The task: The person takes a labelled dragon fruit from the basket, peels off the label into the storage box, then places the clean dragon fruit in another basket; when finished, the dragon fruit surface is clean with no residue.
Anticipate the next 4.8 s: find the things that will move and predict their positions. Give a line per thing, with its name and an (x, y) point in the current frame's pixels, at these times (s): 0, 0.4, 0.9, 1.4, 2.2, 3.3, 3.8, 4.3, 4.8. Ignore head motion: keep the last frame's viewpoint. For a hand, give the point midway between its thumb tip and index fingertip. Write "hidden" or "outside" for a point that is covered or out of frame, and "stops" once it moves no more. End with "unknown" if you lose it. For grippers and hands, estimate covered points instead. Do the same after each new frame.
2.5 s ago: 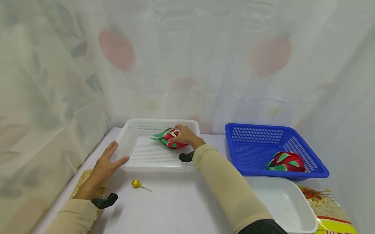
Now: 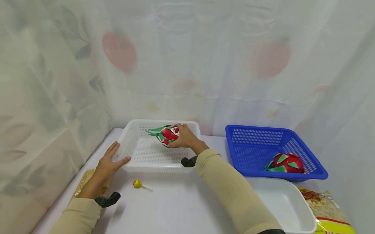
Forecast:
red dragon fruit with green leaves: (169, 136) (174, 130) (184, 142) (188, 176) (188, 204) (187, 206) stops
white and red sticker label: (175, 131) (181, 124) (194, 137) (200, 170) (197, 197) (195, 199) stops
right hand: (166, 136) (171, 130) (181, 143) (185, 176) (184, 204) (184, 207) stops

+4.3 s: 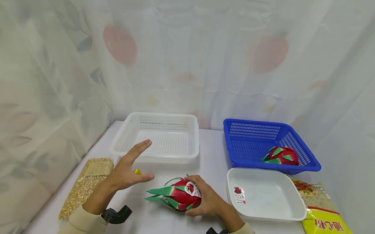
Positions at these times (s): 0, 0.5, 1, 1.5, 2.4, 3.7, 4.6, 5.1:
white and red sticker label: (192, 189) (191, 189) (191, 189) (189, 190) (188, 188) (196, 179) (227, 176) (249, 183)
left hand: (148, 160) (165, 178) (180, 192) (182, 196) (180, 196) stops
right hand: (181, 196) (181, 196) (179, 196) (179, 196) (179, 187) (192, 174) (228, 174) (251, 179)

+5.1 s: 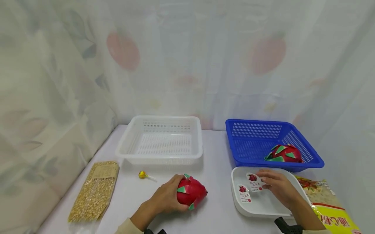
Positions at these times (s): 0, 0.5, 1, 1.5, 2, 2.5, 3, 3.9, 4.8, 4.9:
white and red sticker label: (254, 181) (258, 191) (259, 191) (259, 191) (262, 186) (257, 190) stops
right hand: (255, 177) (255, 185) (257, 188) (255, 193) (257, 189) (254, 192) (255, 191) (263, 178) (310, 147) (313, 147)

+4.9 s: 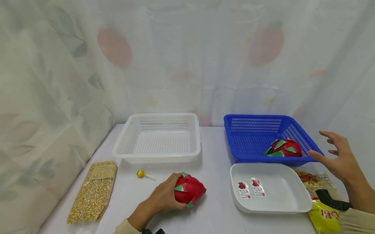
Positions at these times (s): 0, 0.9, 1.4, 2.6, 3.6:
red dragon fruit with green leaves: (189, 190) (188, 190) (188, 191) (219, 147) (243, 136)
left hand: (182, 193) (182, 193) (182, 194) (214, 149) (238, 135)
right hand: (313, 142) (307, 152) (305, 155) stops

